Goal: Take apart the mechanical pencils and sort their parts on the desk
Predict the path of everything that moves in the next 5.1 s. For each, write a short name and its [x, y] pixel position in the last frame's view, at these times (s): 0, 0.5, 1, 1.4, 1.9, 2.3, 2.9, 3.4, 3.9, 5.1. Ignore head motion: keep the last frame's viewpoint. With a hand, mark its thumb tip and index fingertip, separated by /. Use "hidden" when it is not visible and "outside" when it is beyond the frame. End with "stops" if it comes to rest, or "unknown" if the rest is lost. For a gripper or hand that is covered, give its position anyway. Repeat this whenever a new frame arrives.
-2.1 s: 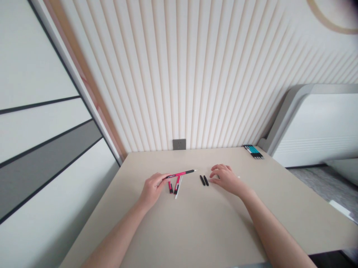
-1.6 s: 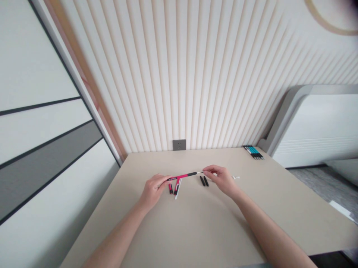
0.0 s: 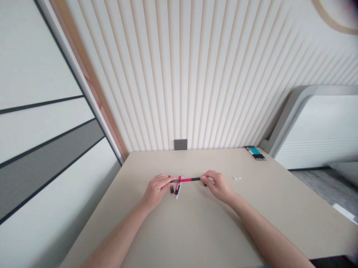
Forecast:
pink mechanical pencil with black grip: [186, 180] [177, 185] [180, 190] [178, 191] [176, 192] [177, 190] [177, 184] [177, 183] [239, 151] [249, 152]
silver metal cone tip: [202, 179] [191, 194] [179, 212] [177, 212] [175, 212] [178, 210] hidden hidden hidden hidden
left hand: [173, 184]/[177, 180] [169, 176]/[169, 170] [184, 191]/[181, 172] [182, 189]/[178, 171] [180, 187]/[177, 171] [180, 187]/[176, 172] [180, 182]/[169, 165] [177, 181]/[164, 163] [177, 187]/[182, 185] [177, 189]/[182, 187]
right hand: [202, 177]/[202, 184] [186, 201]/[189, 208] [180, 209]/[187, 216] [191, 193]/[194, 200] [190, 195]/[194, 203] [189, 196]/[192, 202] [185, 201]/[187, 203] [188, 194]/[190, 201] [242, 156]/[243, 161] [256, 159]/[256, 162]

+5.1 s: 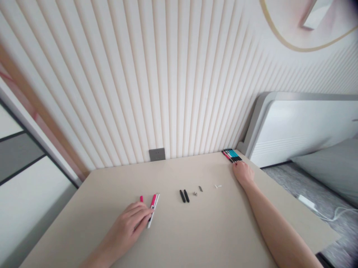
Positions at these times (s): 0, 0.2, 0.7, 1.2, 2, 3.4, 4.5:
pink pencil barrel with black clip: [142, 200] [142, 200] [142, 200] [142, 200] [142, 215] [154, 222] [156, 222]
left hand: [149, 217]/[155, 214] [148, 218]/[155, 213] [147, 214]/[154, 210] [142, 212]/[147, 203] [144, 224]/[147, 199] [154, 224]/[156, 221] [149, 222]/[153, 214]
right hand: [235, 164]/[236, 167] [235, 164]/[236, 167] [235, 164]/[238, 167] [235, 164]/[237, 166] [213, 166]/[212, 167] [160, 228]/[155, 218] [162, 226]/[165, 232]

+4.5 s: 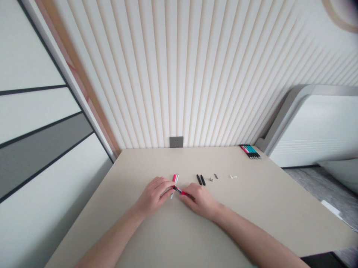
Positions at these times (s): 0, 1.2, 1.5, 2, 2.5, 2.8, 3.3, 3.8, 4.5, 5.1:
pink pencil barrel with black clip: [180, 191] [170, 174] [174, 178] [172, 176] [173, 178] [174, 179] [176, 181] [176, 180] [175, 181] [176, 184]
small white plastic insert: [231, 176] [231, 176] [231, 176] [231, 176] [231, 176] [230, 176] [229, 176] [214, 177] [186, 179] [188, 181]
left hand: [173, 191]/[176, 186] [167, 180]/[169, 179] [168, 182]/[169, 182] [168, 182]/[169, 182] [167, 182]/[168, 183] [168, 183]/[169, 184] stops
right hand: [182, 197]/[185, 202] [182, 196]/[176, 191] [188, 186]/[184, 186] [211, 165]/[208, 165] [179, 197]/[172, 194] [206, 170]/[203, 170] [230, 173]/[231, 174] [232, 177]/[230, 175] [190, 183]/[186, 182] [190, 183]/[186, 181]

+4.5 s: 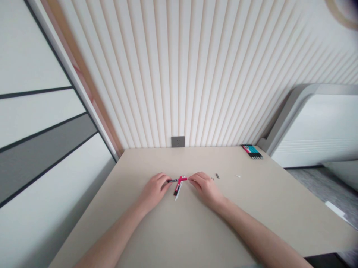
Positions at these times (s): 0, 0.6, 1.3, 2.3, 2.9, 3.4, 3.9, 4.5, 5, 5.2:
thin white inner tube: [179, 190] [179, 190] [179, 190] [181, 192] [182, 193] [183, 193] [185, 195] [191, 178] [190, 180] [190, 182]
right hand: [192, 182]/[188, 182] [192, 183]/[188, 181] [189, 186]/[186, 183] [185, 195]/[178, 192] [186, 192]/[184, 193] [188, 192]/[184, 191] [188, 191]/[189, 193] [198, 177]/[197, 180] [195, 180]/[194, 182] [191, 186]/[188, 181]

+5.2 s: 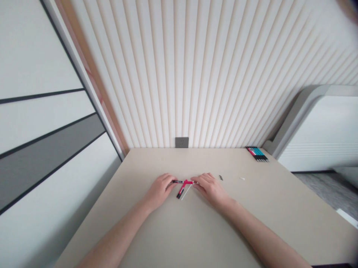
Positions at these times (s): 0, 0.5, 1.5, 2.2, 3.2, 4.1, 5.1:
pink pencil barrel with black clip: [182, 182] [179, 178] [181, 179] [179, 178] [180, 178] [180, 178] [176, 172]
thin white inner tube: [194, 182] [193, 178] [194, 180] [194, 178] [194, 178] [194, 178] [189, 169]
small metal spring: [220, 177] hidden hidden [220, 176] [217, 170] [201, 178] [193, 168]
left hand: [176, 184]/[178, 184] [173, 180]/[175, 180] [174, 181]/[176, 181] [173, 181]/[175, 180] [173, 180]/[176, 180] [173, 181]/[176, 180] [171, 176]/[172, 176]
right hand: [194, 186]/[191, 182] [201, 179]/[198, 180] [202, 176]/[200, 179] [222, 174]/[222, 176] [218, 170]/[217, 171] [203, 179]/[201, 177] [201, 180]/[201, 178]

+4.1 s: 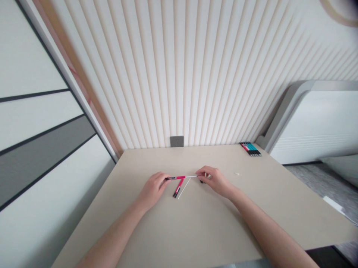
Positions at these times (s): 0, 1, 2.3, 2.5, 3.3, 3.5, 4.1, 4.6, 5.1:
pink pencil barrel with black clip: [176, 178] [171, 172] [173, 174] [174, 175] [177, 178] stops
black pencil grip: hidden [200, 177] [198, 170] [197, 172] [193, 175] [194, 179] stops
thin white inner tube: [190, 176] [185, 168] [187, 171] [187, 173] hidden hidden hidden hidden hidden
small metal spring: [196, 176] [189, 166] [191, 170] [191, 172] hidden hidden hidden hidden hidden
right hand: [199, 177]/[197, 176] [197, 178]/[196, 176] [201, 172]/[195, 170] [201, 174]/[194, 171] [194, 178]/[191, 173] [197, 175]/[191, 172] [193, 182]/[192, 175] stops

